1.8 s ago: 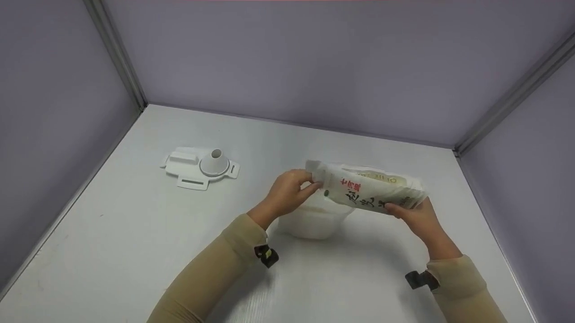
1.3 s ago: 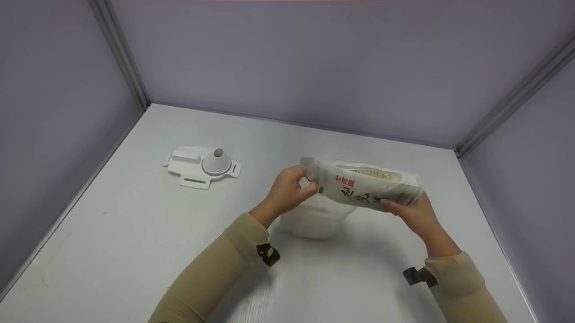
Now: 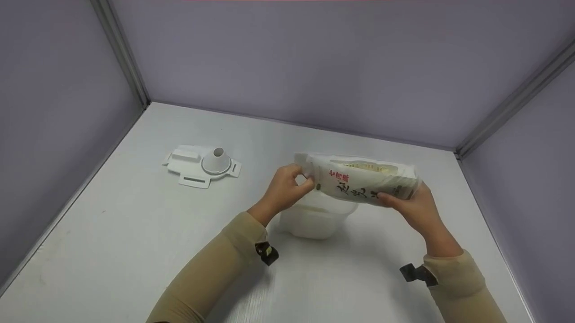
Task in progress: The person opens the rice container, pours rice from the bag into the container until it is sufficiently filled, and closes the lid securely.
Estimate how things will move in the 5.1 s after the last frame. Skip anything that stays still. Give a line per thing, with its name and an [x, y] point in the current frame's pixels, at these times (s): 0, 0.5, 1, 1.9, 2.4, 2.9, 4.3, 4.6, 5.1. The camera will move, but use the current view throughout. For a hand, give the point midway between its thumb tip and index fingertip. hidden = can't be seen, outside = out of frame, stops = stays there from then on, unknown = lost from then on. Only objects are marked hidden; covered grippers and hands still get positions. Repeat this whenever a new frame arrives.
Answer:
white printed rice bag: [359, 179] [360, 179] [359, 178] [360, 181] [361, 181] [370, 181] [384, 187] stops
left hand: [312, 177] [312, 179] [312, 178] [313, 180] [313, 179] [321, 179] [336, 182] [335, 183] [334, 187]
right hand: [380, 186] [380, 186] [380, 186] [382, 187] [382, 188] [390, 189] [407, 194] stops

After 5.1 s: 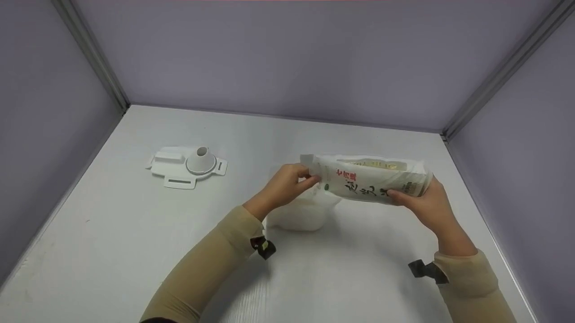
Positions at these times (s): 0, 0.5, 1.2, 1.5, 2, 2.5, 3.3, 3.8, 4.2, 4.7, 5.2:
white printed rice bag: [367, 179] [368, 178] [373, 178] [373, 179] [373, 179] [376, 180] [377, 180] [375, 180] [376, 180] [365, 173] [350, 172]
left hand: [320, 180] [321, 178] [324, 180] [325, 180] [324, 182] [326, 184] [325, 184] [324, 185] [325, 183] [315, 177] [302, 178]
right hand: [391, 183] [391, 184] [397, 184] [397, 184] [397, 184] [402, 184] [401, 183] [401, 184] [401, 184] [391, 178] [375, 176]

